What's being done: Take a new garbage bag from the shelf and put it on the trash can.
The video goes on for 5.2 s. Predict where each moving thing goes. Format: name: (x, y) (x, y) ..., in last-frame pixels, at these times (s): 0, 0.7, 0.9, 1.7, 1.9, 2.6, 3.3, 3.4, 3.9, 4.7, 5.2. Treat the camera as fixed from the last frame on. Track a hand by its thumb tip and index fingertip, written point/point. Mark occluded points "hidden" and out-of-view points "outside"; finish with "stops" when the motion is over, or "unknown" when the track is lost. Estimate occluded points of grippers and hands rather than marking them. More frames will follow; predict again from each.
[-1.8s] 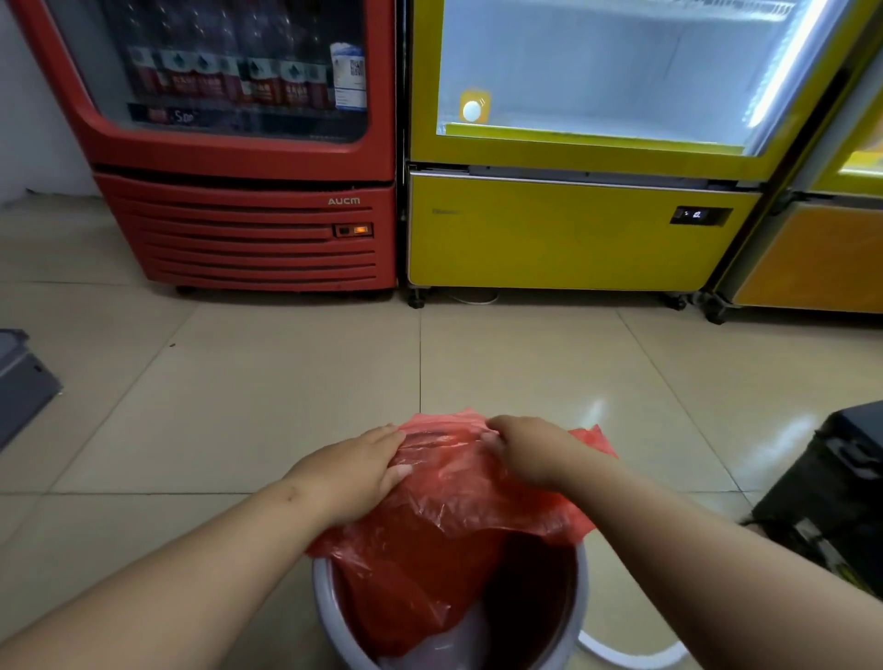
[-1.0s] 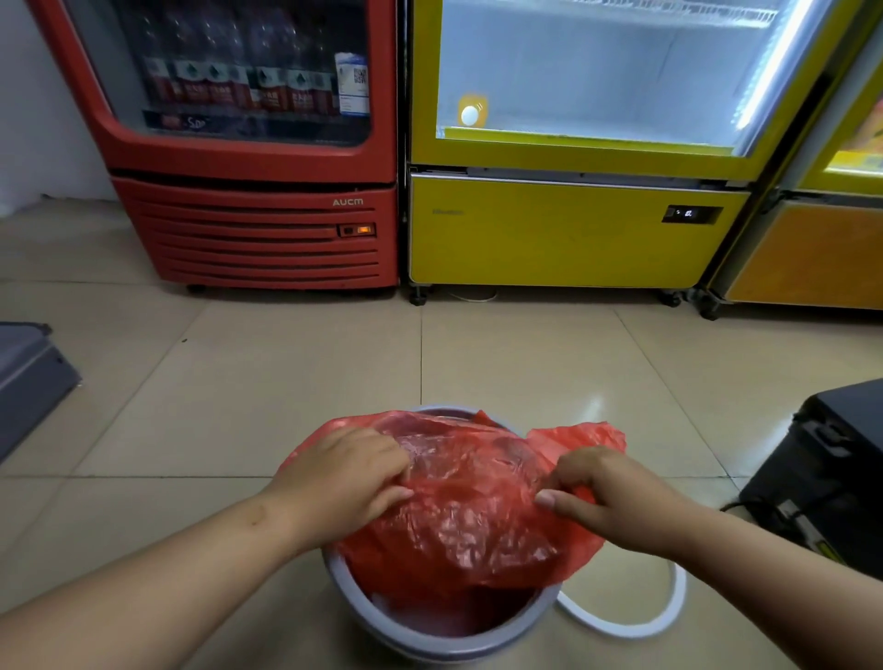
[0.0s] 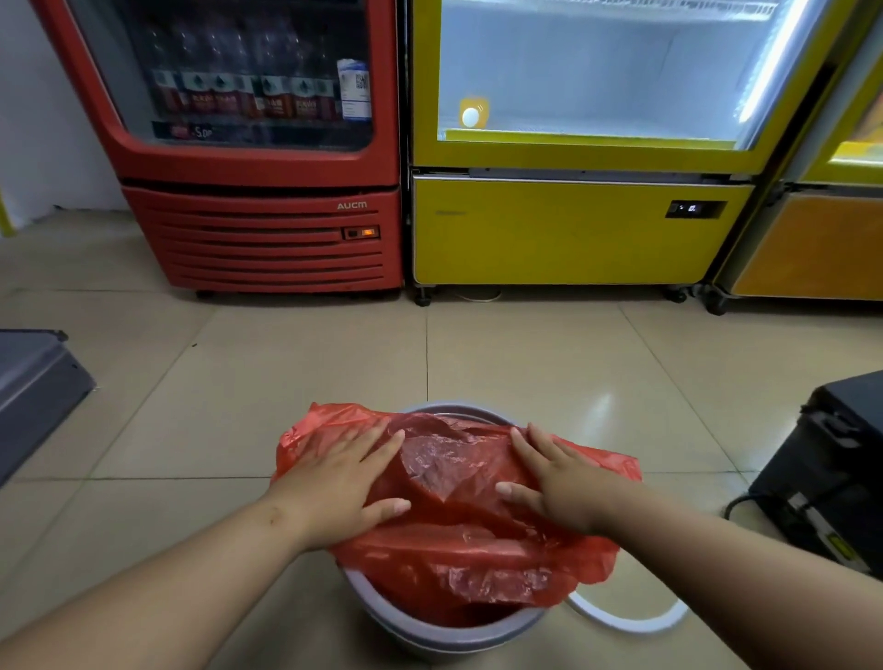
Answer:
red plastic garbage bag: (453, 511) (451, 482) (457, 486) (460, 519) (458, 533) (459, 522) (454, 507) (457, 508) (463, 513) (465, 530) (456, 524)
left hand: (407, 499)/(403, 424) (386, 426)/(386, 423) (382, 467)/(378, 443) (360, 627)/(345, 631) (357, 629)/outside (417, 453)/(412, 407) (380, 413)/(397, 405) (381, 420)/(390, 405) (462, 624)/(463, 618) (436, 575)/(446, 554) (420, 565)/(420, 518)
right hand: (495, 484)/(510, 424) (510, 404)/(507, 453) (540, 433)/(532, 477) (571, 631)/(564, 626) (578, 652)/(568, 651) (486, 477)/(502, 427) (522, 393)/(492, 407) (530, 409)/(506, 415) (514, 484)/(518, 431) (488, 513)/(465, 480) (485, 510)/(467, 468)

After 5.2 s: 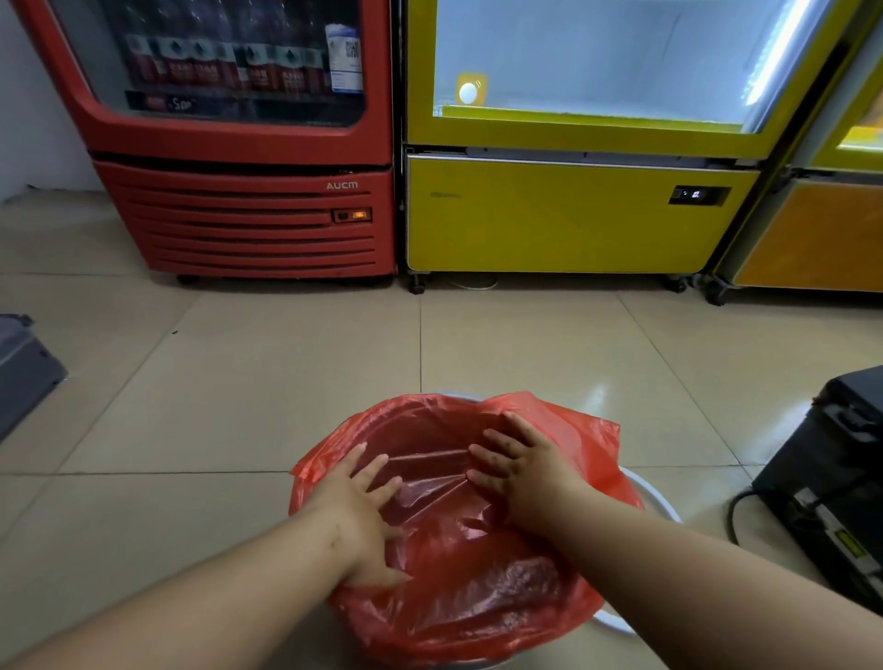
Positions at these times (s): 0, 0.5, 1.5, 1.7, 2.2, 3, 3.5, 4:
left hand: (413, 571)/(413, 518) (411, 429)/(402, 383) (401, 642)/(393, 599) (400, 637)/(390, 611) outside (402, 667)/outside (388, 514)/(344, 450) (420, 486)/(386, 404)
right hand: (483, 509)/(464, 464) (478, 415)/(477, 384) (552, 622)/(587, 512) (552, 582)/(532, 492) (537, 653)/(504, 600) (549, 641)/(533, 595) (525, 472)/(538, 420) (588, 408)/(597, 374)

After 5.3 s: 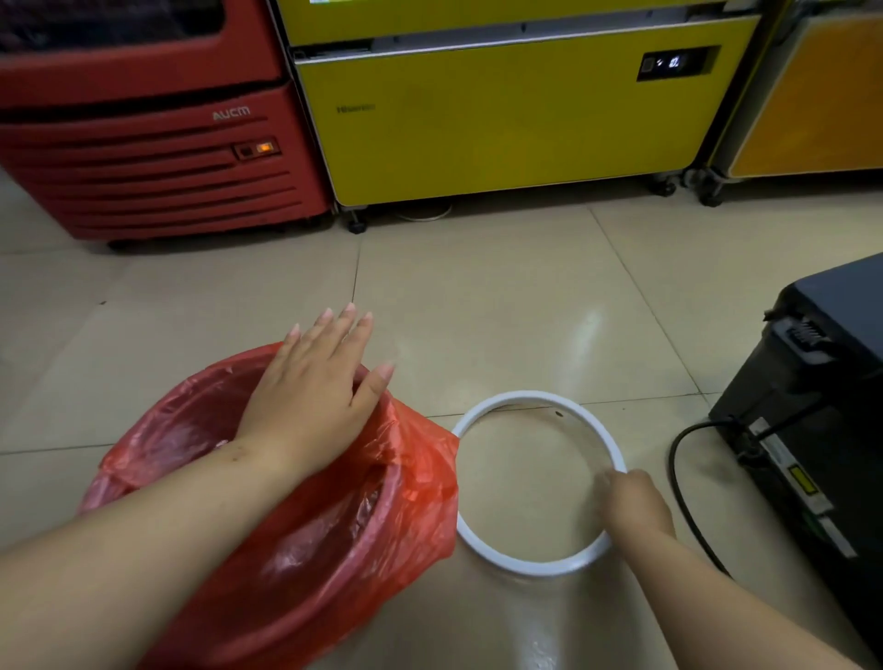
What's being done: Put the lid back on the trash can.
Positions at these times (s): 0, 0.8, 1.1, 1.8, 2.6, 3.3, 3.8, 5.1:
red plastic garbage bag: (297, 518) (297, 518) (297, 518) (297, 518) (297, 518) (297, 518) (297, 518) (288, 404)
white trash can ring lid: (535, 483) (190, 349) (177, 467) (200, 512) (212, 506) (254, 493) (208, 512) (210, 395)
gray round trash can: (262, 532) (262, 532) (262, 532) (262, 532) (262, 532) (262, 532) (262, 532) (273, 425)
left hand: (387, 365)/(368, 304) (25, 310)/(81, 333) (34, 414)/(68, 387) (100, 542)/(122, 405) (78, 609)/(147, 414) (182, 405)/(199, 369) (126, 643)/(163, 433) (181, 458)/(158, 336)
right hand: (610, 486)/(613, 487) (385, 354)/(377, 296) (350, 449)/(352, 390) (306, 557)/(363, 378) (318, 589)/(363, 393) (305, 377)/(329, 340) (225, 662)/(274, 443) (244, 475)/(339, 316)

